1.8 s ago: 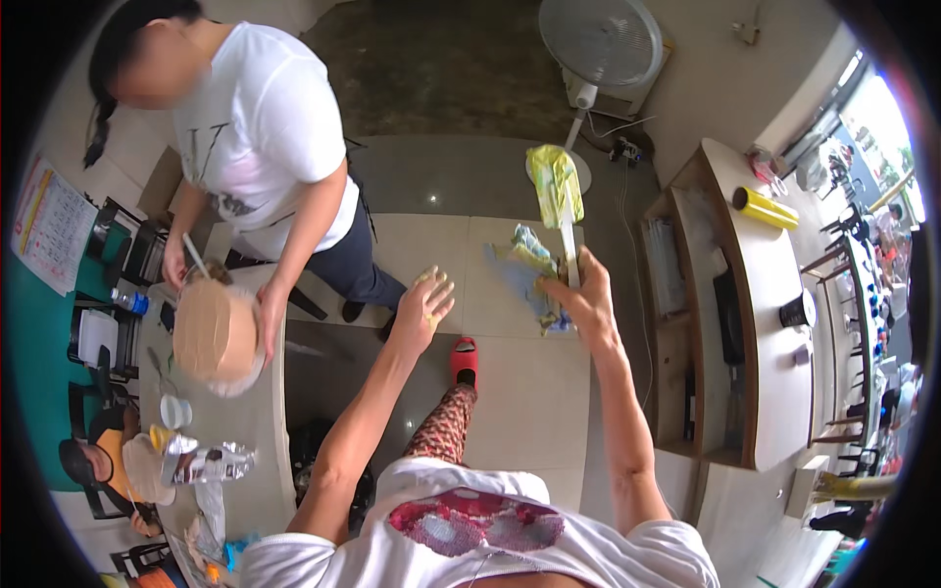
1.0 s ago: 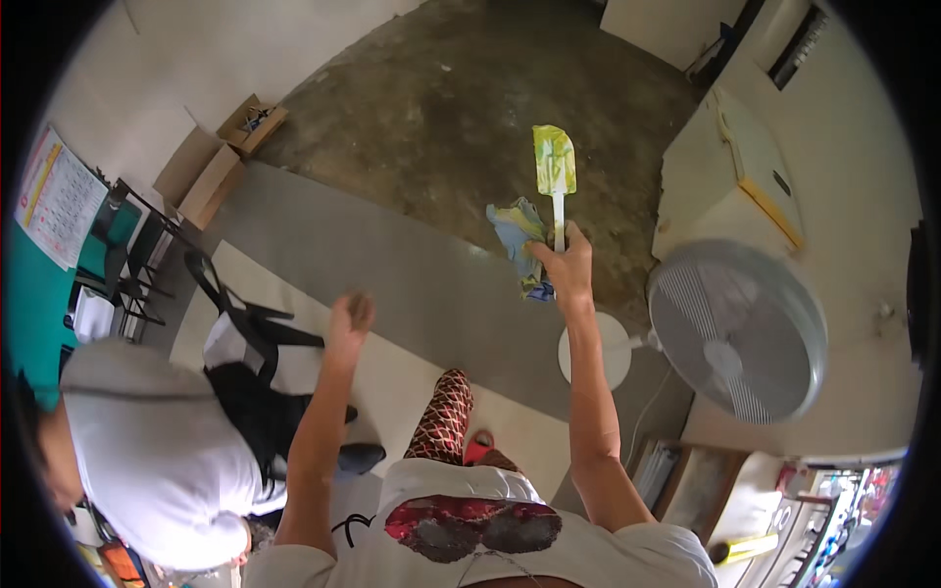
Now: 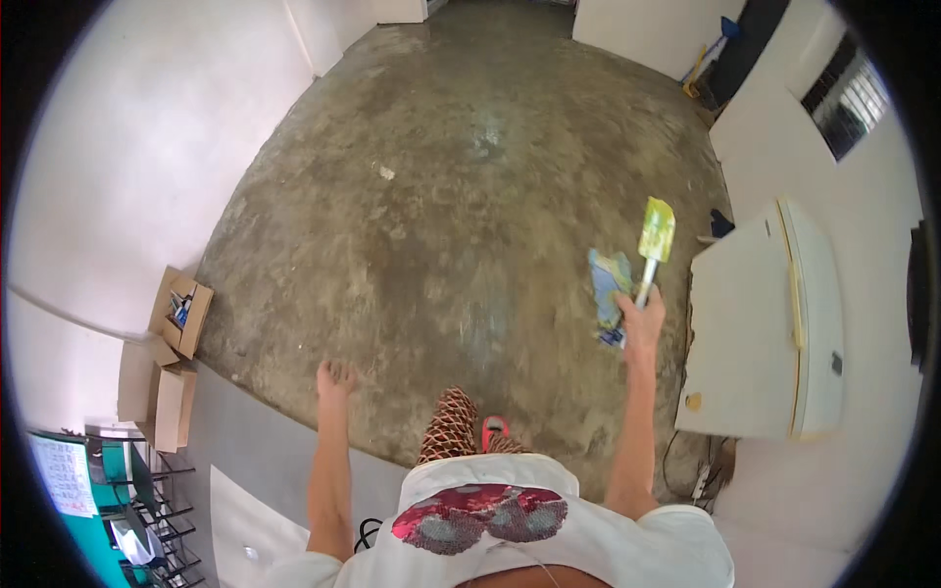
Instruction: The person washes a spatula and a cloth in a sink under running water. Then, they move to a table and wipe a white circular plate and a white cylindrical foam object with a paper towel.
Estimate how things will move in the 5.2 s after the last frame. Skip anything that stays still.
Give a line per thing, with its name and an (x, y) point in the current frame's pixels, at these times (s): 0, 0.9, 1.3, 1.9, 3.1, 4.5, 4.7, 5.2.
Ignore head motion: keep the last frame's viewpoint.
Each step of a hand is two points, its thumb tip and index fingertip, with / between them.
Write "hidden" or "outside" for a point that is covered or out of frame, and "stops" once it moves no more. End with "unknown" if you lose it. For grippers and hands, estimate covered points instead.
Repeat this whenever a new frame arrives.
white spatula: (653, 254) outside outside outside outside outside stops
blue patterned cloth: (609, 293) outside outside outside outside outside stops
left hand: (331, 365)/(335, 367) outside outside outside outside outside stops
right hand: (620, 301)/(628, 294) outside outside outside outside outside stops

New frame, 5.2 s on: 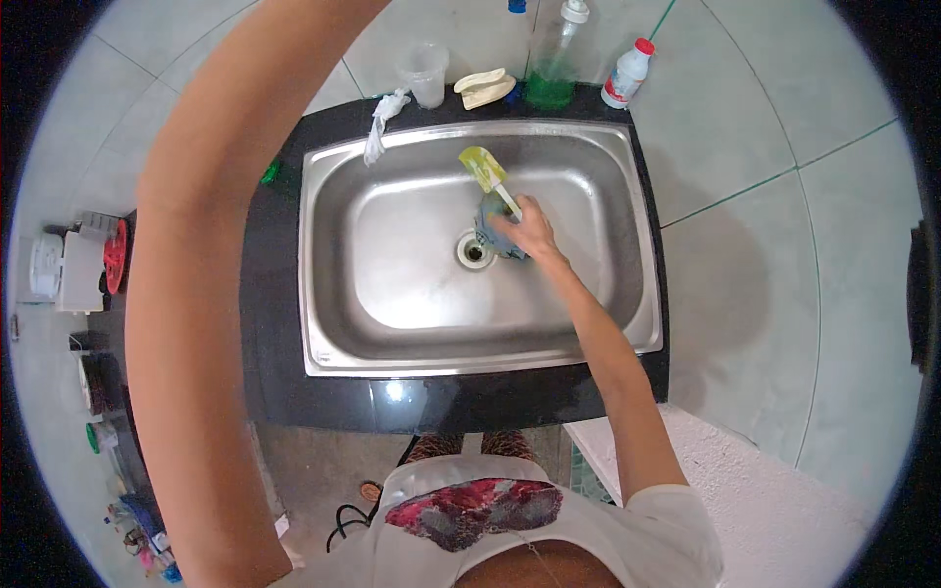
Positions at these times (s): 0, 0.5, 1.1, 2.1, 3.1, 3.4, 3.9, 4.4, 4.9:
white spatula: (497, 185) (503, 190) (503, 195) (511, 210) (441, 251) stops
blue patterned cloth: (497, 228) (495, 241) (502, 232) (502, 232) (494, 191) (497, 174) (497, 162) (492, 189) (494, 169)
left hand: outside (501, 146)/(492, 141) (496, 116)/(491, 127) (493, 122)/(486, 120) (485, 178)/(482, 177) (485, 131)/(501, 144) (496, 156)/(486, 158) (481, 145)/(490, 160) (500, 154)/(500, 150)
right hand: (501, 214)/(513, 204) (508, 211)/(500, 219) (526, 141)/(496, 139) (500, 129)/(493, 142) (504, 195)/(498, 177) (493, 142)/(497, 144) (504, 161)/(501, 151) (490, 146)/(497, 155) (505, 140)/(499, 149)

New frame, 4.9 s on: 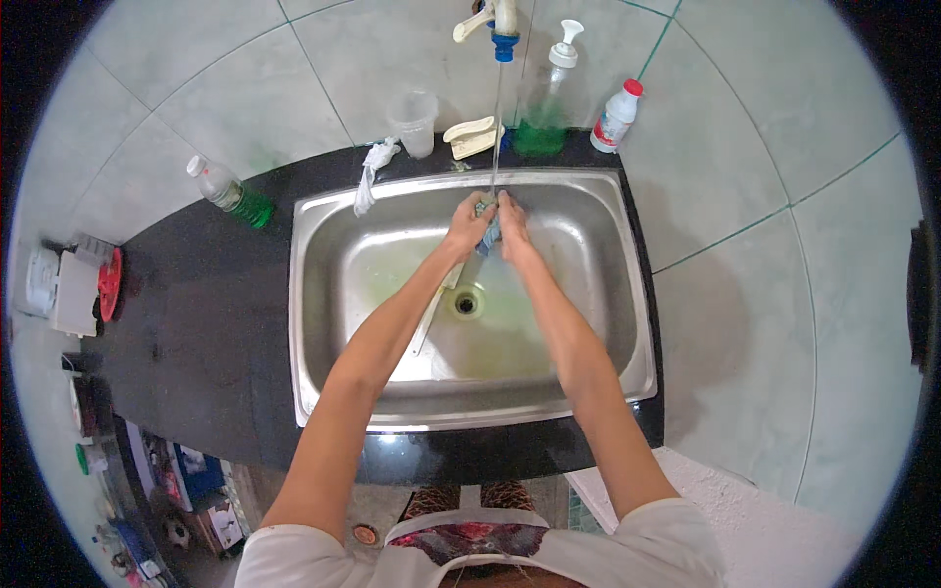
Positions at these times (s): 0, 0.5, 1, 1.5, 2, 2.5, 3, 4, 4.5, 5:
blue patterned cloth: (488, 225) (475, 219) (464, 223) (480, 230) (501, 266) (504, 257) (497, 239) (489, 207) (496, 204) (510, 296)
left hand: (495, 204)/(495, 198) (459, 179)/(478, 195) (479, 220)/(470, 212) (476, 207)/(466, 206) (506, 190)/(497, 203) (493, 226)/(493, 221) (489, 221)/(490, 203) (469, 197)/(494, 202) (482, 209)/(489, 216) (468, 283)/(466, 254)
right hand: (501, 188)/(495, 196) (473, 224)/(498, 197) (476, 202)/(482, 202) (484, 219)/(485, 206) (474, 214)/(474, 207) (509, 214)/(505, 204) (509, 222)/(508, 214) (479, 195)/(487, 190) (485, 195)/(487, 195) (496, 234)/(506, 243)

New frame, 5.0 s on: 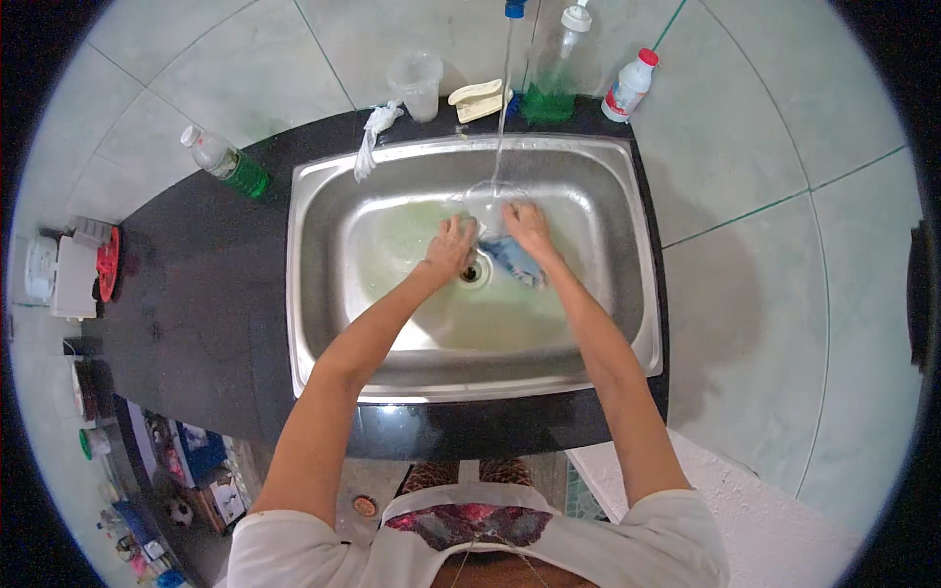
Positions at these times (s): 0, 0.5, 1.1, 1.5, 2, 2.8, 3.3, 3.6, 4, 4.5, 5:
white spatula: (445, 253) (508, 217) (496, 198) (499, 160) (511, 176) (571, 252) (554, 249) (543, 248) stops
blue patterned cloth: (513, 259) (513, 259) (513, 259) (513, 259) (513, 259) (513, 259) (513, 259) (496, 264) (511, 206) (487, 189) (504, 197)
left hand: (472, 252)/(471, 222) (510, 141)/(505, 137) (499, 126)/(490, 129) (494, 123)/(512, 136) (470, 117)/(512, 141) (510, 159)/(517, 162) (548, 157)/(539, 156) (506, 169)/(505, 167) (517, 177)/(518, 179) (490, 158)/(504, 164) (497, 171)/(498, 190)
right hand: (502, 201)/(512, 211) (526, 125)/(497, 134) (501, 146)/(480, 150) (504, 146)/(512, 144) (512, 178)/(504, 186) (557, 251)/(555, 232) (553, 151)/(525, 153) (496, 267)/(504, 253) (509, 181)/(509, 184) (488, 179)/(500, 162) (505, 173)/(512, 172)

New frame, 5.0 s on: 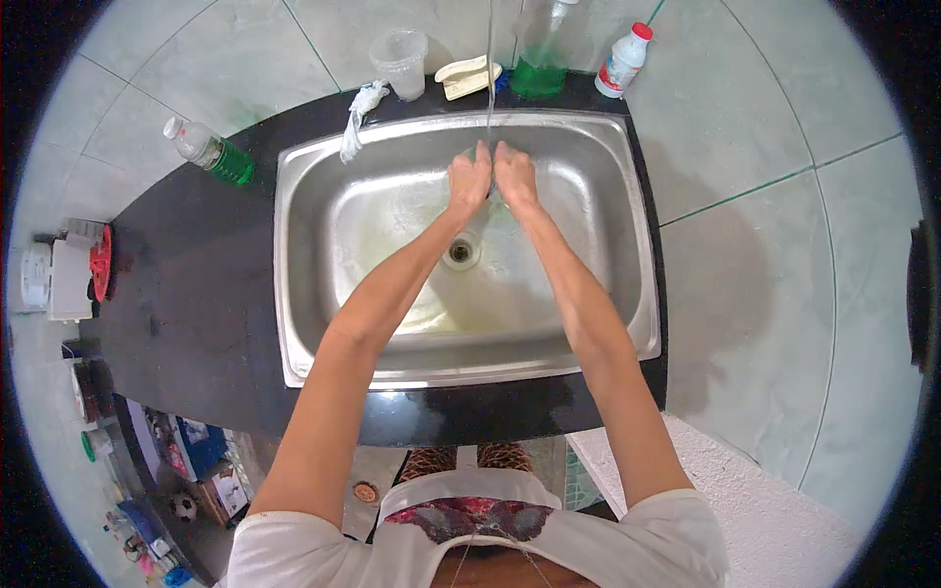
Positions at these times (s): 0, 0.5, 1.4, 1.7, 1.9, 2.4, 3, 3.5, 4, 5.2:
white spatula: (533, 221) (533, 221) (496, 172) (547, 227) (521, 233) stops
blue patterned cloth: (490, 169) (464, 205) (460, 212) (466, 194) (492, 167) (483, 166) (481, 157) (459, 136) (478, 163) (443, 202)
left hand: (482, 143)/(484, 162) (474, 170)/(473, 155) (479, 146)/(473, 147) (492, 194)/(495, 184) (500, 137)/(498, 125) (483, 110)/(486, 120) (451, 123)/(475, 130) (470, 127)/(500, 135) (445, 121)/(470, 132) (476, 123)/(490, 127)
right hand: (490, 144)/(499, 143) (534, 229)/(532, 203) (502, 169)/(502, 183) (551, 220)/(560, 212) (505, 155)/(512, 147) (496, 106)/(485, 107) (484, 124)/(488, 121) (464, 122)/(469, 113) (518, 146)/(511, 148) (439, 146)/(432, 132)

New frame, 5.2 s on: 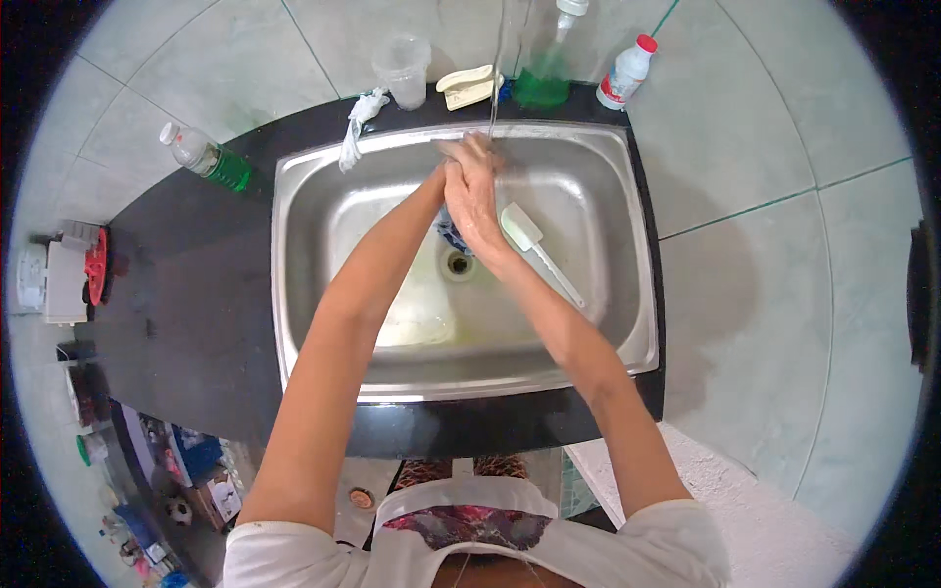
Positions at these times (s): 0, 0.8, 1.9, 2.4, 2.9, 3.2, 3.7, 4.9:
white spatula: (538, 250) (538, 250) (499, 181) (549, 234) (566, 250) stops
blue patterned cloth: (453, 232) (453, 232) (453, 232) (485, 210) (508, 166) (502, 159) (514, 163) (495, 200)
left hand: (486, 136)/(499, 140) (487, 122)/(492, 121) (486, 112)/(504, 133) (488, 197)/(479, 182) (514, 134)/(508, 121) (483, 131)/(509, 140) (452, 122)/(479, 144) (517, 124)/(506, 123)
right hand: (449, 161)/(442, 146) (515, 119)/(479, 129) (492, 196)/(491, 202) (548, 230)/(560, 205) (512, 104)/(504, 105) (453, 133)/(461, 128) (559, 151)/(547, 150) (484, 151)/(490, 174)

